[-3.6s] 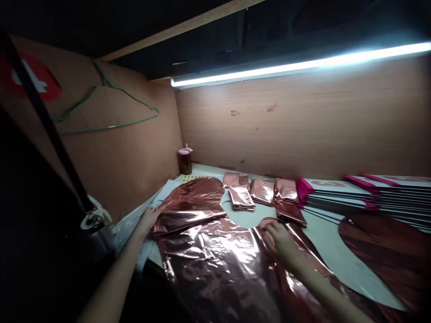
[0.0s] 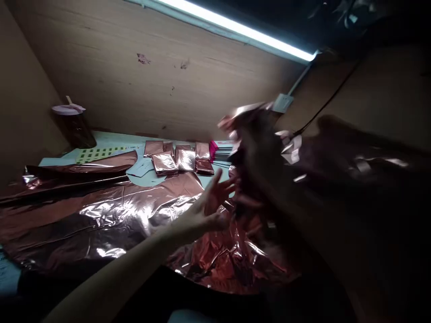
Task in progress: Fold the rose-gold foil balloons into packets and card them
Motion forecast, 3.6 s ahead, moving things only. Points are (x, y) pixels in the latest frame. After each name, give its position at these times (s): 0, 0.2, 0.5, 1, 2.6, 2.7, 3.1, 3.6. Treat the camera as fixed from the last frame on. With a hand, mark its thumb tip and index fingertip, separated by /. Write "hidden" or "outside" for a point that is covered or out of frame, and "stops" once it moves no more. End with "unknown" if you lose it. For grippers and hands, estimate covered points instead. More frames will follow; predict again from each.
rose-gold foil number balloon: hidden (282, 211) (199, 209) (172, 201) (199, 216) (179, 211) (156, 215) (159, 217)
left hand: (224, 214)/(228, 178) (200, 183)/(204, 178) (145, 185)/(141, 181) (123, 165)/(122, 173) (180, 282)/(187, 238) (180, 276)/(186, 238) (181, 273)/(185, 262) (178, 290)/(184, 271)

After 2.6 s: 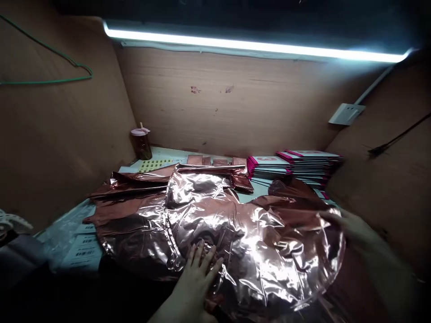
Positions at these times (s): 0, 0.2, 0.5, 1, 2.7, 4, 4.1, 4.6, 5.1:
rose-gold foil number balloon: (239, 238) (220, 228) (197, 227) (200, 230) (206, 224) (206, 247) (206, 248) (210, 248) (207, 251)
left hand: (217, 310)/(225, 259) (217, 302)/(224, 259) (219, 300)/(223, 288) (222, 322)/(226, 301) (187, 194)/(180, 186) (187, 198)/(186, 190) (187, 199)/(185, 191) (191, 201)/(190, 183) (177, 286)/(192, 266)
right hand: (315, 206)/(326, 216) (263, 168)/(265, 172) (171, 185)/(175, 186) (232, 249)/(215, 233) (242, 256)/(230, 246) outside/(242, 322) outside/(243, 315) outside outside/(236, 316)

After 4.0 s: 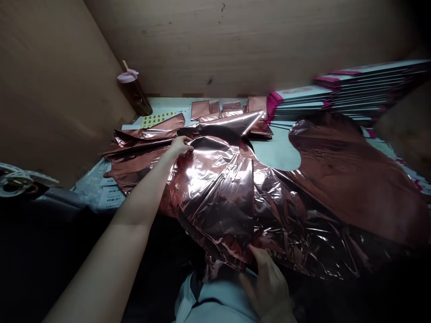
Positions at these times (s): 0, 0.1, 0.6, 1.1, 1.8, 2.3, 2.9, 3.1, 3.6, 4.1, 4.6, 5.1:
rose-gold foil number balloon: (217, 193) (216, 194) (220, 192) (217, 195) (204, 171) (206, 170) (225, 179) (219, 183) (220, 183) (215, 181) (218, 184) (210, 191)
left hand: (195, 151)/(192, 143) (194, 152)/(192, 144) (198, 153)/(194, 132) (192, 221)/(204, 207) (175, 186)/(178, 194) (222, 205)/(220, 184) (194, 212)/(204, 197) (178, 200)/(185, 201) (194, 183)/(194, 176) (224, 196)/(222, 179) (228, 201)/(221, 181) (195, 197)/(174, 184)
right hand: (242, 267)/(249, 245) (248, 263)/(251, 241) (248, 262)/(245, 248) (254, 265)/(243, 242) (235, 170)/(237, 178) (236, 169)/(238, 174) (254, 196)/(244, 195) (260, 200)/(259, 198) (246, 174)/(247, 178) (237, 193)/(233, 175) (217, 160)/(218, 160) (232, 207)/(222, 204)

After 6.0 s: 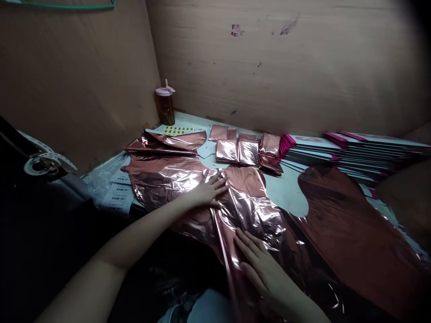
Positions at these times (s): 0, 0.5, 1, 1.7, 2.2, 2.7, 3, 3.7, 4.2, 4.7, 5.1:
rose-gold foil number balloon: (232, 229) (221, 229) (221, 203) (219, 216) (218, 215) (222, 213) (221, 206) (214, 190) (221, 194) (222, 192) (226, 193)
left hand: (221, 209)/(231, 192) (210, 248)/(220, 238) (208, 219)/(209, 204) (216, 265)/(217, 221) (209, 260)/(216, 222) (210, 224)/(216, 220) (209, 213)/(214, 212) (206, 194)/(205, 190) (225, 203)/(225, 181) (227, 208)/(226, 182) (228, 210)/(230, 186)
right hand: (246, 262)/(234, 236) (241, 256)/(225, 239) (234, 219)/(232, 217) (227, 257)/(224, 222) (226, 248)/(223, 215) (231, 252)/(224, 218) (232, 223)/(223, 216) unknown

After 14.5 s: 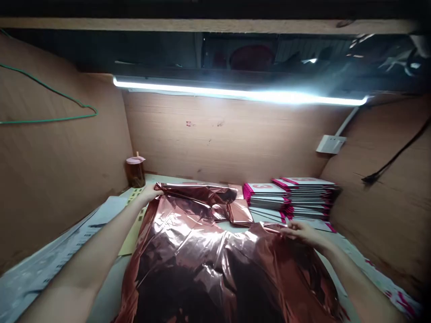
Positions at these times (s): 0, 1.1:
rose-gold foil number balloon: (219, 260) (233, 294)
left hand: (170, 183)/(166, 187) outside
right hand: (281, 231)/(291, 232) (323, 294)/(324, 300)

